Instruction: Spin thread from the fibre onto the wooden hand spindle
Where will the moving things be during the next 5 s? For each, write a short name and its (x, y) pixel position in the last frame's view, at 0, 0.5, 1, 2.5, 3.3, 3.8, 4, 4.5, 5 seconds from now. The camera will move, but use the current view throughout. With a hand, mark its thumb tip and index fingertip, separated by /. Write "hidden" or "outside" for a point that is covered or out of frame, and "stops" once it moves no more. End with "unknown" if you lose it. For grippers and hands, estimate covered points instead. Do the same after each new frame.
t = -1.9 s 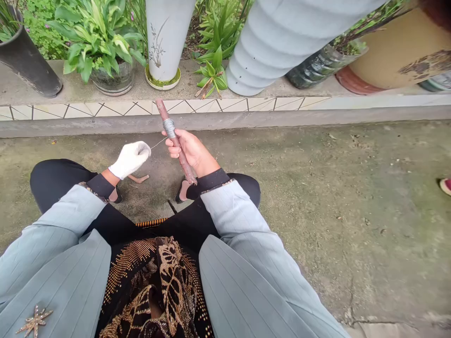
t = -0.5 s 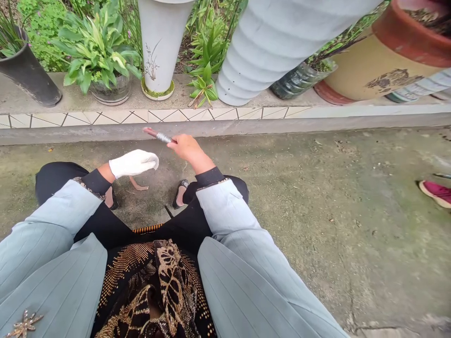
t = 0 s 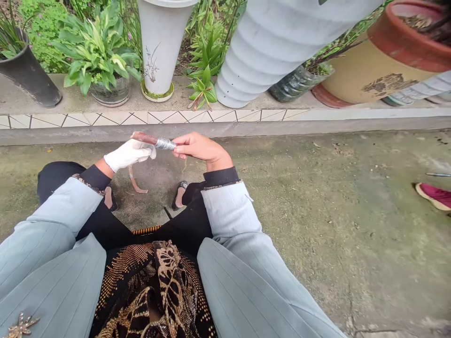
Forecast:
wooden spindle wound with grey thread: (168, 146) (177, 128) (172, 149) (162, 157) (176, 134) (172, 135) (176, 133) (167, 176) (165, 143)
thin grey thread strand: (156, 148) (163, 142) (155, 152) hidden (163, 155) (161, 158) (163, 156) (154, 170) (156, 154)
left hand: (156, 152)/(155, 155) (156, 160)/(155, 165) (149, 159)/(148, 165) (153, 175)/(149, 179) (153, 175)/(150, 180) (151, 180)/(149, 185) (151, 178)/(149, 183) (143, 167)/(141, 168) (151, 167)/(150, 173)
right hand: (172, 151)/(176, 156) (173, 133)/(178, 140) (173, 160)/(173, 162) (164, 160)/(167, 161) (175, 138)/(180, 144) (169, 140)/(174, 145) (167, 139)/(174, 141) (170, 178)/(174, 178) (162, 144)/(165, 151)

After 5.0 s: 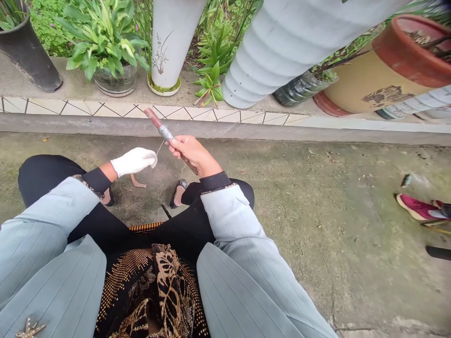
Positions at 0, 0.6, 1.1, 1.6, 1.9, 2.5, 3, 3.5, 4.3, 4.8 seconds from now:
wooden spindle wound with grey thread: (170, 137) (165, 171) (172, 145) (178, 144) (178, 134) (161, 187) (196, 125) (153, 177) (162, 151) (175, 141)
thin grey thread strand: (160, 147) (159, 165) (158, 155) (157, 144) (167, 152) (155, 174) (173, 148) (144, 157) (153, 150) (161, 144)
left hand: (154, 161)/(153, 168) (158, 166)/(153, 172) (155, 170)/(151, 174) (147, 153)/(146, 159) (160, 172)/(155, 178) (149, 165)/(144, 169) (155, 172)/(150, 177) (136, 144)/(135, 149) (152, 169)/(148, 173) (156, 154)/(154, 163)
right hand: (167, 138)/(170, 146) (168, 178)/(170, 180) (173, 150)/(176, 154) (177, 150)/(174, 155) (177, 137)/(182, 146) (166, 191)/(169, 191) (193, 123)/(195, 134) (159, 179)/(160, 180) (165, 155)/(167, 157) (176, 147)/(177, 152)

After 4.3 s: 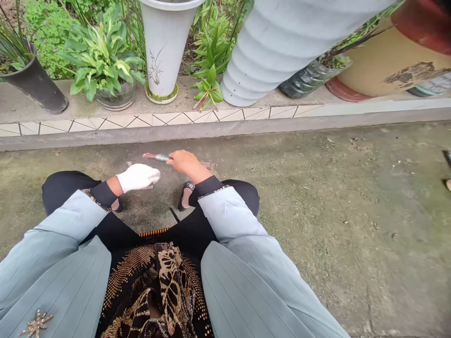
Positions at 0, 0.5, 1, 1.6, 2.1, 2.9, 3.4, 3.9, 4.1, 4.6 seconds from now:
wooden spindle wound with grey thread: (165, 159) (175, 152) (178, 140) (179, 153) (177, 146) (185, 136) (164, 186) (189, 132) (180, 140) (158, 189)
thin grey thread strand: (155, 160) (161, 156) (170, 155) (164, 156) (167, 155) (170, 154) (157, 175) (169, 147) (169, 157) (154, 174)
left hand: (156, 178)/(152, 181) (158, 165)/(157, 172) (164, 173)/(161, 179) (157, 163)/(158, 169) (154, 173)/(155, 173) (160, 172)/(157, 177) (152, 168)/(150, 173) (156, 165)/(154, 170) (157, 171)/(155, 175) (147, 163)/(146, 165)
right hand: (167, 162)/(170, 163) (176, 158)/(178, 161) (180, 144)/(183, 151) (178, 160)/(179, 163) (179, 151)/(182, 154) (187, 142)/(189, 148) (170, 188)/(172, 189) (183, 135)/(185, 141) (180, 146)/(182, 150) (165, 192)/(166, 194)

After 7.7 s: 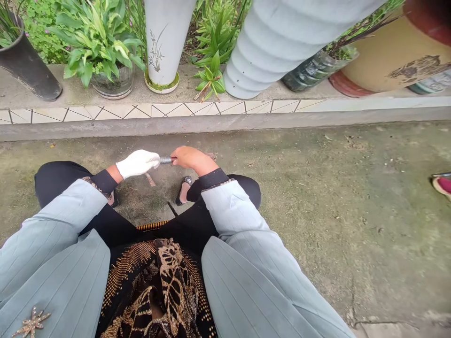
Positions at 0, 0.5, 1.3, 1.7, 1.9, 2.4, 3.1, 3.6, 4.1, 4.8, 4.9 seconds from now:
wooden spindle wound with grey thread: (168, 161) (195, 116) (168, 172) (160, 174) (166, 158) (162, 179) (176, 153) (162, 189) (170, 159) (160, 202) (160, 181)
thin grey thread strand: (172, 139) (175, 136) (163, 157) (158, 166) (156, 170) (159, 169) (163, 168) (161, 169) (159, 170) (156, 193) (156, 192)
left hand: (157, 163)/(154, 169) (163, 158)/(162, 165) (150, 162)/(149, 167) (148, 171)/(145, 177) (151, 182)/(152, 188) (146, 189)/(143, 188) (152, 187)/(151, 192) (145, 183)/(146, 186) (151, 184)/(151, 189) (152, 186)/(150, 190) (152, 180)/(152, 184)
right hand: (174, 164)/(174, 165) (190, 124)/(194, 129) (176, 173)/(176, 175) (166, 182)/(162, 181) (166, 165)/(170, 169) (166, 184)/(166, 184) (173, 155)/(175, 160) (167, 193)/(168, 192) (167, 162)/(172, 165) (165, 205)/(168, 204) (161, 190)/(164, 189)

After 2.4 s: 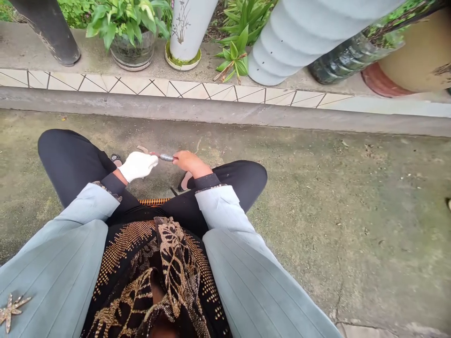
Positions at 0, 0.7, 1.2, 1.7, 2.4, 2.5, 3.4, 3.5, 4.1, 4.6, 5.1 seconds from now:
wooden spindle wound with grey thread: (170, 158) (188, 130) (168, 168) (182, 136) (166, 178) (170, 154) (168, 162) (165, 175) (179, 134) (165, 176) (186, 130)
thin grey thread strand: (170, 144) (173, 145) (171, 146) (169, 147) (164, 169) (163, 168) (162, 164) (161, 163) (170, 146) (162, 165) (173, 145)
left hand: (153, 164)/(151, 164) (160, 163)/(158, 168) (154, 158)/(154, 162) (159, 159)/(159, 165) (160, 162)/(158, 166) (161, 155)/(160, 160) (158, 158)/(157, 162) (157, 155)/(157, 159) (161, 160)/(159, 166) (157, 157)/(156, 162) (159, 161)/(158, 166)
right hand: (174, 163)/(173, 163) (185, 133)/(186, 138) (173, 172)/(174, 172) (178, 138)/(183, 143) (171, 181)/(174, 181) (170, 162)/(172, 164) (172, 165)/(174, 165) (171, 178)/(173, 179) (180, 138)/(181, 143) (170, 180)/(173, 180) (184, 135)/(186, 139)

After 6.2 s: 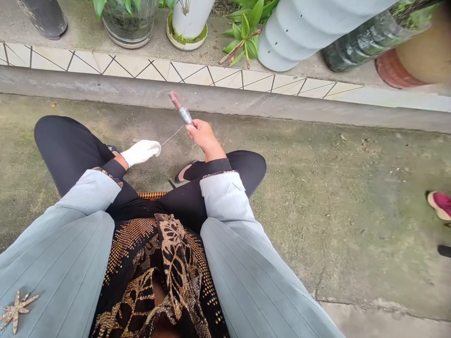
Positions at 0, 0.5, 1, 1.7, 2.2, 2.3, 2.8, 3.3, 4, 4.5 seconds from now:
wooden spindle wound with grey thread: (187, 120) (173, 138) (163, 164) (173, 138) (165, 162) (172, 139) (181, 126) (169, 166) (172, 130) (174, 155)
thin grey thread strand: (172, 135) (165, 143) (159, 151) (159, 152) (159, 152) (160, 139) hidden hidden (164, 138) hidden
left hand: (157, 151)/(156, 157) (158, 156)/(157, 160) (154, 141)/(153, 145) (159, 151)/(158, 157) (158, 144)/(155, 149) (158, 143)/(156, 149) (161, 155)/(160, 161) (157, 149)/(155, 154) stops
right hand: (184, 126)/(185, 130) (175, 143)/(176, 143) (170, 168)/(169, 168) (176, 143)/(176, 143) (169, 169)/(171, 168) (173, 145)/(171, 146) (180, 133)/(181, 136) (174, 171)/(175, 170) (171, 136)/(173, 139) (180, 159)/(180, 160)

